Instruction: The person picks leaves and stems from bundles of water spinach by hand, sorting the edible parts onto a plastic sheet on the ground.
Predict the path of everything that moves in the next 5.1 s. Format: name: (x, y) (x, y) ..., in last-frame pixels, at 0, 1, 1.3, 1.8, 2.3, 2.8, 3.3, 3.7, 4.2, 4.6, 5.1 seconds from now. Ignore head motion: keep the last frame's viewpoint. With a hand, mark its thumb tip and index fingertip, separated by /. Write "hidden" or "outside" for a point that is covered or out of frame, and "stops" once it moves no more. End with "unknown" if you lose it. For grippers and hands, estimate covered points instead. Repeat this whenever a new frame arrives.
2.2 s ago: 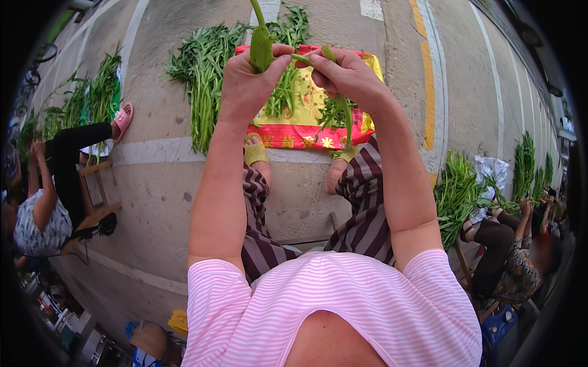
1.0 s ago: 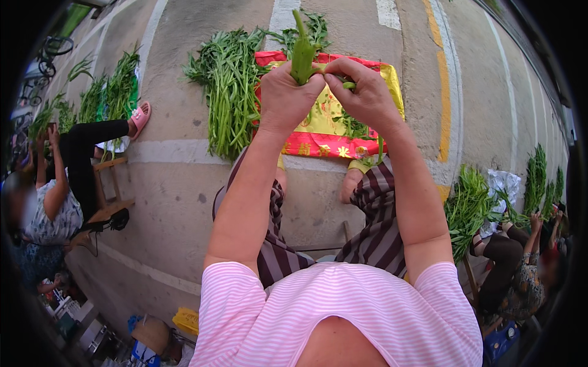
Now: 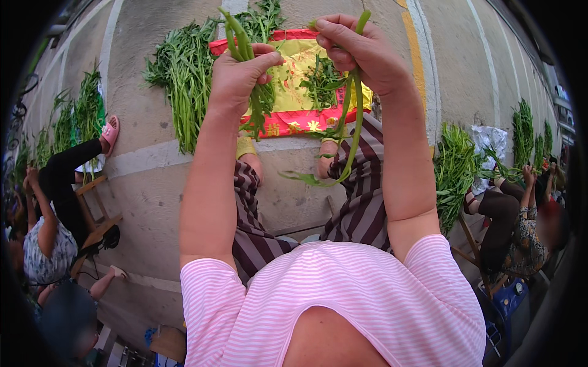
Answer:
bunch of water spinach: (250, 73) (277, 74) (268, 71) (260, 69) (256, 68) (219, 69) (179, 82) (137, 104) (183, 80) (227, 38) (254, 46)
bunch of water spinach: (355, 96) (345, 85) (318, 79) (315, 81) (320, 78) (323, 69) (360, 51) (368, 49) (360, 56) (337, 65) (314, 72)
left hand: (278, 55)/(272, 51) (309, 61)/(310, 52) (302, 74)/(302, 64) (293, 69)/(291, 62) (273, 47)/(284, 47) (191, 38)/(208, 31) (119, 86)/(135, 69) (100, 96)/(108, 86) (169, 40)/(179, 38) (254, 38)/(252, 30) (265, 51)/(264, 42)
right hand: (321, 24)/(314, 28) (318, 28)/(314, 32) (292, 28)/(283, 28) (271, 38)/(272, 41) (287, 29)/(288, 34) (301, 11)/(295, 19) outside/(378, 1) outside/(394, 2) (394, 2)/(386, 2) (315, 16)/(307, 19) (279, 55)/(280, 50)

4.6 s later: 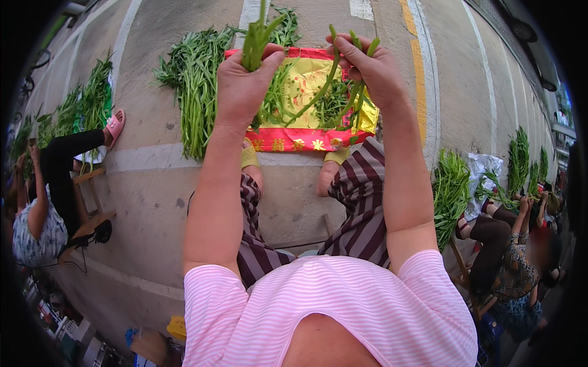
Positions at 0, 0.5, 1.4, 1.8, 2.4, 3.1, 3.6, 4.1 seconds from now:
bunch of water spinach: (255, 50) (278, 62) (291, 69) (273, 54) (290, 74) (290, 88) (286, 93) (294, 83)
bunch of water spinach: (354, 90) (331, 94) (328, 104) (317, 96) (366, 107) (350, 87) (334, 92) (334, 91)
left hand: (281, 54)/(279, 46) (289, 68)/(289, 59) (296, 74)/(289, 74) (284, 66)/(285, 65) (318, 72)/(315, 72) (321, 73)/(324, 72) (316, 79)/(322, 76) (320, 95)/(322, 86)
right hand: (340, 41)/(331, 43) (302, 74)/(301, 69) (300, 76)/(302, 71) (294, 68)/(293, 69) (350, 60)/(339, 72) (359, 33)/(342, 48) (323, 38)/(316, 44) (320, 44)/(307, 50)

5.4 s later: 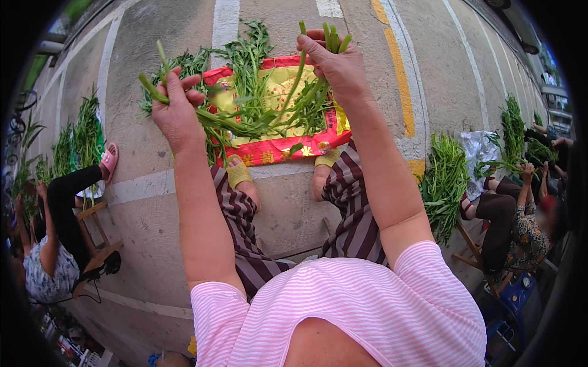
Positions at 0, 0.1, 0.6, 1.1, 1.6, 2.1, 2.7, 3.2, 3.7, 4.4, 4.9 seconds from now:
bunch of water spinach: (198, 112) (188, 120) (238, 82) (249, 95) (255, 94) (238, 91) (265, 104) (257, 109) (260, 94) (215, 105) (184, 98)
bunch of water spinach: (317, 84) (323, 85) (303, 105) (287, 90) (279, 89) (289, 92) (343, 99) (339, 91) (307, 96) (328, 80) (331, 73)
left hand: (172, 75)/(181, 71) (157, 77)/(162, 76) (259, 76)/(253, 66) (259, 94)/(258, 82) (267, 97)/(265, 91) (259, 85)/(259, 84) (295, 93)/(291, 94) (272, 77)/(281, 79) (283, 85)/(288, 86) (202, 68)/(218, 66) (190, 76)/(195, 74)
right hand: (302, 39)/(305, 38) (307, 37)/(310, 34) (271, 75)/(270, 69) (268, 98)/(275, 89) (268, 103)/(278, 94) (266, 92)/(270, 88) (331, 51)/(317, 56) (329, 42)/(315, 53) (287, 52)/(289, 53) (318, 30)/(312, 28) (323, 32)/(313, 26)

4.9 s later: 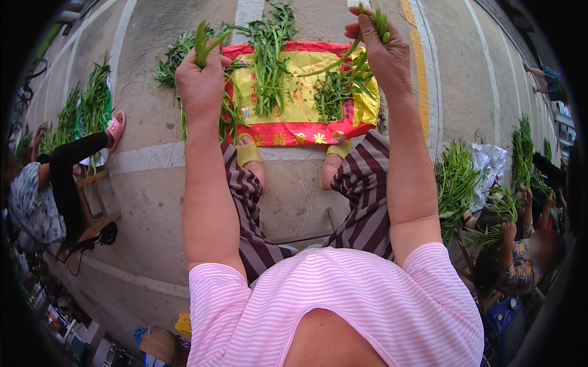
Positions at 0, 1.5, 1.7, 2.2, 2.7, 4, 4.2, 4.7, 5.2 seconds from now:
bunch of water spinach: (207, 64) (276, 69) (275, 62) (263, 77) (314, 81) (285, 69) (288, 69) (289, 70) (223, 58)
bunch of water spinach: (364, 61) (333, 98) (328, 95) (348, 90) (387, 107) (328, 103) (324, 100) (331, 88) (335, 81)
left hand: (216, 42)/(221, 42) (287, 63)/(282, 53) (289, 61)/(285, 55) (282, 50)/(283, 48) (331, 87)/(327, 84) (309, 68)/(306, 70) (310, 69)/(309, 68) (305, 52)/(311, 51) (217, 39)/(231, 40)
right hand: (362, 19)/(351, 11) (297, 69)/(293, 65) (296, 63)/(295, 65) (325, 41)/(316, 53) (363, 67)/(356, 68) (296, 52)/(299, 61) (294, 51)/(294, 57) (313, 38)/(315, 45) (343, 23)/(342, 22)

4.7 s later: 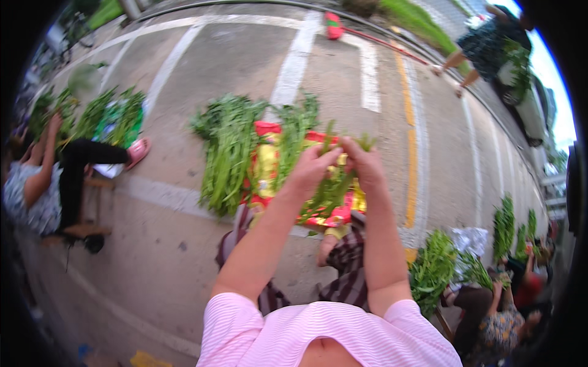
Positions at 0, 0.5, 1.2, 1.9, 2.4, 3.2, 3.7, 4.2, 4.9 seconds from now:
bunch of water spinach: (323, 161) (278, 137) (305, 140) (306, 145) (314, 148) (308, 152) (307, 155) (309, 159) (349, 172)
bunch of water spinach: (349, 179) (352, 174) (338, 183) (347, 182) (349, 185) (340, 187) (341, 188) (357, 195) (363, 230)
left hand: (339, 150)/(341, 149) (278, 120)/(288, 125) (321, 142)/(318, 140) (326, 148)/(327, 139) (322, 155)/(321, 149) (320, 154)/(320, 154) (324, 154)/(325, 152) (328, 154)/(328, 153) (356, 178)/(355, 179)
right hand: (345, 140)/(344, 145) (367, 132)/(365, 130) (334, 152)/(330, 149) (336, 152)/(331, 151) (333, 156)/(330, 156) (328, 155)/(328, 158) (331, 155)/(330, 161) (340, 165)/(340, 173) (337, 224)/(332, 228)

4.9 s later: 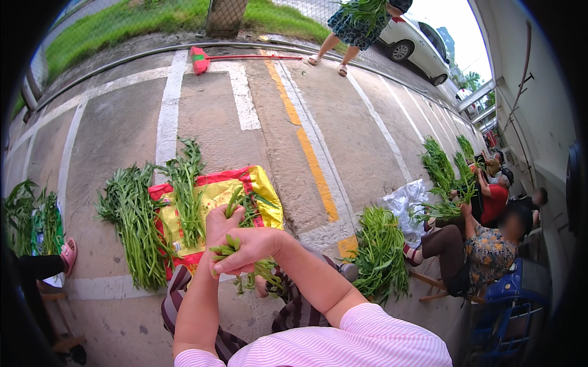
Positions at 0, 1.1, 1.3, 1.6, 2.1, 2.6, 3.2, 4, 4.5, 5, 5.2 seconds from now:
bunch of water spinach: (231, 207) (194, 203) (191, 206) (193, 207) (196, 206) (199, 206) (198, 203) (188, 209) (166, 205) (191, 201) (191, 208)
bunch of water spinach: (250, 264) (229, 202) (228, 201) (228, 204) (228, 207) (230, 212) (227, 219) (221, 216) (226, 212) (227, 220) (227, 222)
left hand: (240, 210)/(241, 211) (204, 198)/(209, 194) (200, 198)/(205, 194) (201, 201)/(206, 197) (207, 202)/(210, 199) (209, 202)/(214, 201) (208, 200)/(213, 201) (198, 194)/(202, 187) (175, 192)/(176, 187) (199, 200)/(196, 192) (198, 205)/(195, 198)
right hand: (220, 271)/(222, 275) (217, 169)/(211, 164) (218, 165)/(210, 162) (215, 168)/(209, 168) (216, 170)/(210, 169) (212, 176)/(209, 180) (204, 187)/(204, 198) (202, 186)/(201, 186) (210, 182)/(206, 186) (205, 199)/(205, 199) (202, 205)/(202, 202)

